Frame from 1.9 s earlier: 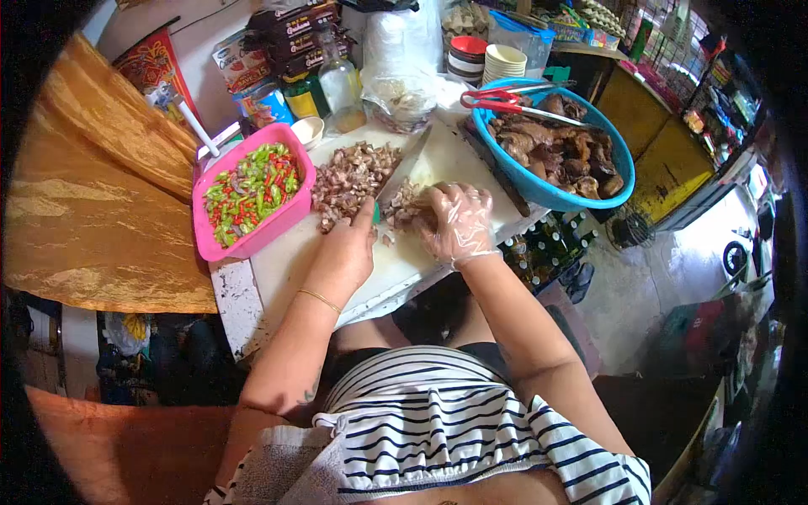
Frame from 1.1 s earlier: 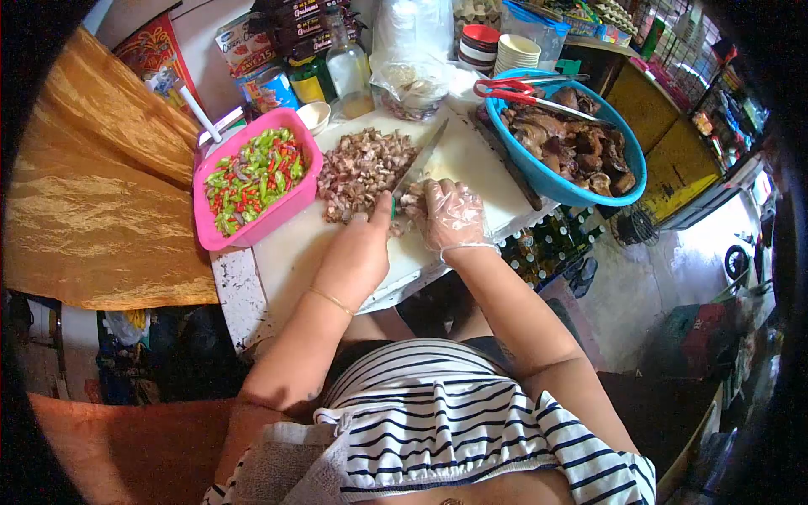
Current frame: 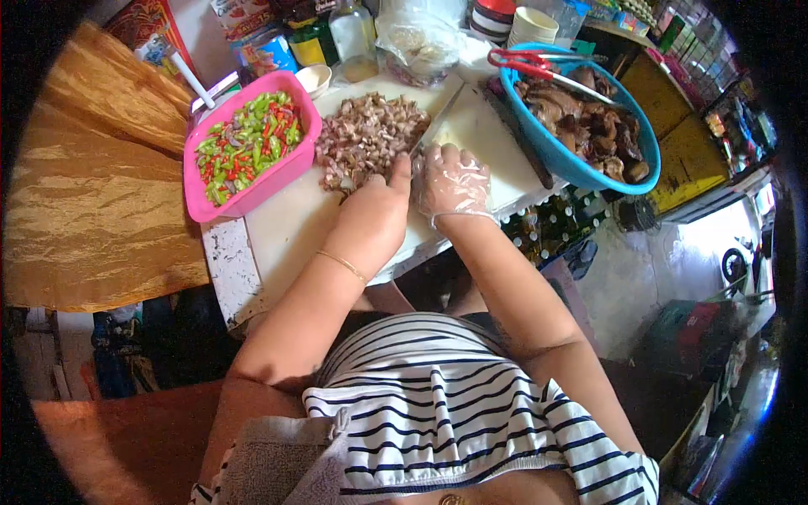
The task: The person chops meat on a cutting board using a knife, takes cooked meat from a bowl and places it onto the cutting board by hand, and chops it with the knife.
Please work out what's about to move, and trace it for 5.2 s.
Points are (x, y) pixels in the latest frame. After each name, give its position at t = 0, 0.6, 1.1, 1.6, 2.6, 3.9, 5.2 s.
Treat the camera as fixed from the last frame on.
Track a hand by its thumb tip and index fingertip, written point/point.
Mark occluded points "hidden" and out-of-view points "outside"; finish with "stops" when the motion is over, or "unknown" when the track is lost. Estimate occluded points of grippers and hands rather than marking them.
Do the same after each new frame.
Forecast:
green-handled kitchen knife: (431, 130) (416, 124) (419, 150) (405, 141) (405, 178) (412, 133) (422, 133)
left hand: (386, 206)/(398, 160) (380, 204)/(379, 145) (385, 222)/(385, 176) (366, 212)/(369, 165) (367, 253)/(368, 198) (382, 200)/(381, 149) (378, 206)/(388, 161)
right hand: (428, 176)/(436, 158) (428, 165)/(442, 162) (423, 165)/(436, 157) (427, 168)/(439, 156) (426, 171)/(436, 163) (441, 160)/(449, 150) (425, 161)/(429, 154)

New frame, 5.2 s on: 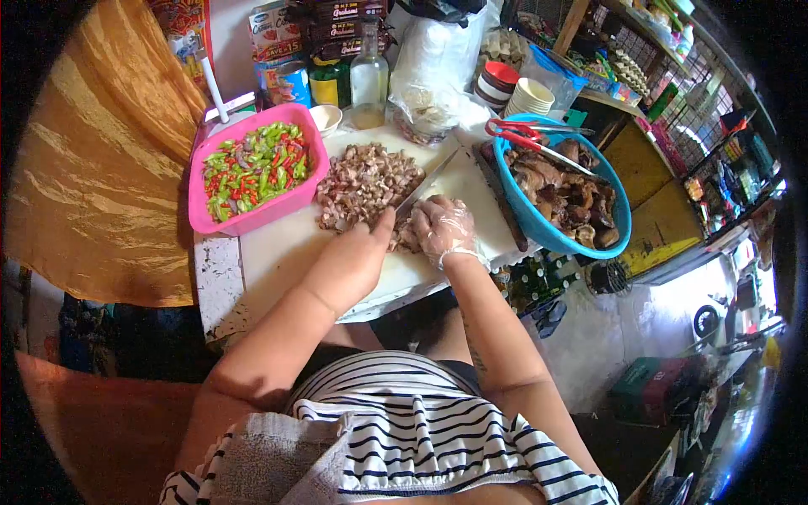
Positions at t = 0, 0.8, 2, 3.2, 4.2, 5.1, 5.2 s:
green-handled kitchen knife: (418, 191) (372, 196) (401, 198) (388, 230) (406, 200) (405, 195) (401, 212)
left hand: (370, 250)/(384, 211) (348, 263)/(339, 219) (364, 261)/(370, 216) (342, 289)/(357, 240) (362, 262)/(372, 213) (362, 257)/(371, 207) (353, 274)/(363, 222)
right hand: (416, 216)/(420, 209) (404, 223)/(416, 208) (430, 236)/(433, 213) (409, 239)/(415, 216) stops

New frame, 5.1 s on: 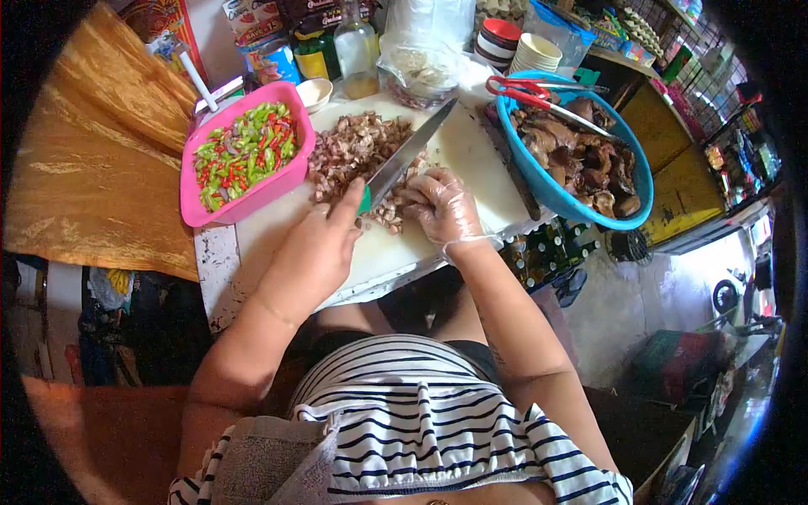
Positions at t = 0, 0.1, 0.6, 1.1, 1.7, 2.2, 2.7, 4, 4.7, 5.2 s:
green-handled kitchen knife: (395, 165) (390, 184) (421, 160) (389, 191) (411, 175) (415, 156) (398, 189) (420, 171) (420, 169) (403, 194)
left hand: (353, 236)/(358, 181) (343, 257)/(349, 199) (381, 221)/(386, 179) (342, 260)/(349, 203) (365, 237)/(371, 187) (372, 213)/(377, 170) (348, 259)/(354, 208) (374, 230)/(381, 179) (385, 217)/(386, 169) (347, 267)/(358, 213)
right hand: (410, 212)/(410, 188) (411, 211)/(411, 186) (411, 207)/(412, 192) (417, 208)/(413, 193) (421, 212)/(418, 199) (418, 219)/(419, 201) (420, 208)/(429, 196) (420, 214)/(421, 202) (427, 211)/(432, 202) (438, 222)/(441, 207)

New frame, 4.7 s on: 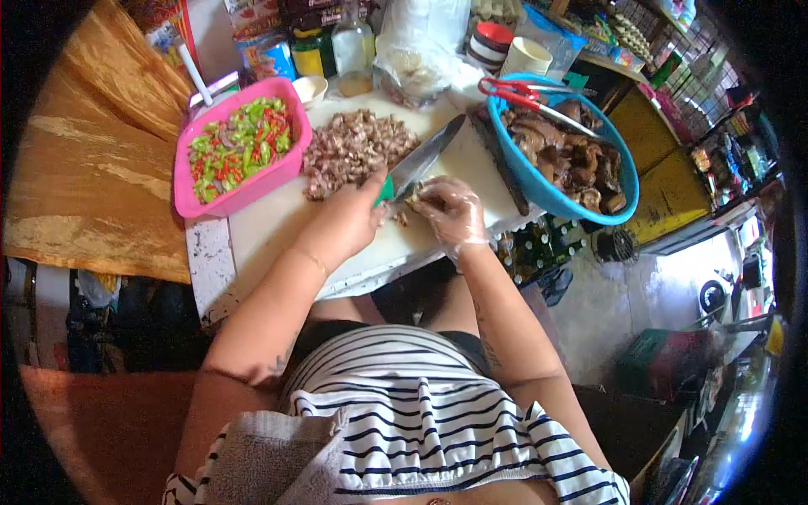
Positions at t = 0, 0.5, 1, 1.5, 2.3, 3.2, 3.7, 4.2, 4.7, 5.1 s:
green-handled kitchen knife: (413, 165) (398, 187) (421, 159) (391, 177) (366, 176) (378, 161) (383, 164) (420, 165) (413, 163) (412, 147)
left hand: (379, 210)/(381, 163) (342, 258)/(355, 204) (384, 207)/(390, 167) (356, 240)/(361, 186) (452, 307)/(465, 292) (333, 196)/(336, 169) (343, 224)/(335, 192) (371, 237)/(386, 192) (364, 243)/(373, 182) (376, 226)/(380, 164)

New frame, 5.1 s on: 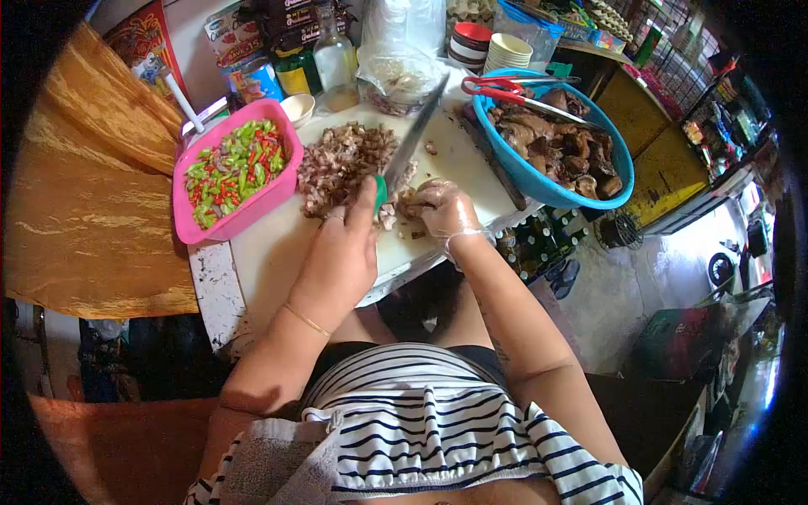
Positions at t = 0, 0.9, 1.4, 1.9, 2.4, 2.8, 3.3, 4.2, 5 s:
green-handled kitchen knife: (401, 154) (357, 179) (384, 190) (403, 165) (383, 202) (395, 179) (334, 177) (338, 181) (394, 158)
left hand: (373, 235)/(371, 175) (338, 256)/(322, 202) (338, 273)/(341, 220) (362, 233)/(368, 186) (336, 278)/(346, 224) (358, 247)/(356, 196) (321, 257)/(295, 214) (326, 260)/(303, 214) (364, 231)/(370, 184)
right hand: (414, 209)/(414, 201) (414, 212)/(399, 177) (403, 206)/(402, 192) (403, 208)/(399, 199) (404, 210)/(398, 200) (406, 200)/(404, 195) (384, 168)/(393, 149) (401, 195)/(403, 160) (397, 186)/(400, 172)

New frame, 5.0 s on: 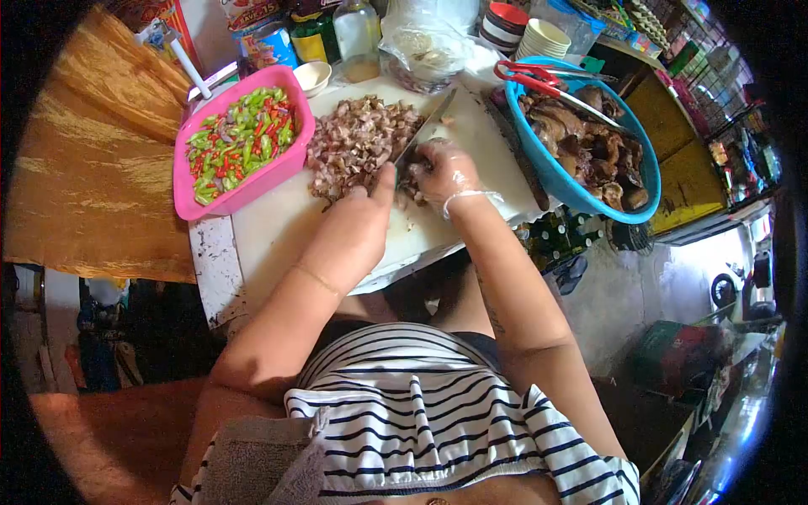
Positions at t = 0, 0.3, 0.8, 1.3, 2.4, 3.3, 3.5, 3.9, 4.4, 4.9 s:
green-handled kitchen knife: (414, 139) (409, 152) (365, 165) (399, 178) (407, 171) (337, 154) (352, 167) (373, 167) (374, 155) (400, 149)
left hand: (375, 218)/(386, 167) (359, 224)/(373, 172) (337, 248)/(328, 190) (343, 263)/(357, 206) (363, 241)/(380, 193) (311, 241)/(306, 181) (311, 254)/(312, 194) (320, 247)/(337, 191) (331, 235)/(339, 175) (345, 223)/(366, 176)
right hand: (414, 169)/(418, 154) (423, 164)/(422, 153) (423, 150)/(423, 134) (418, 182)/(420, 164) (421, 179)/(420, 169) (381, 179)/(371, 160) (393, 181)/(390, 169) (394, 178)/(396, 168) (437, 164)/(445, 146) (395, 210)/(401, 170)

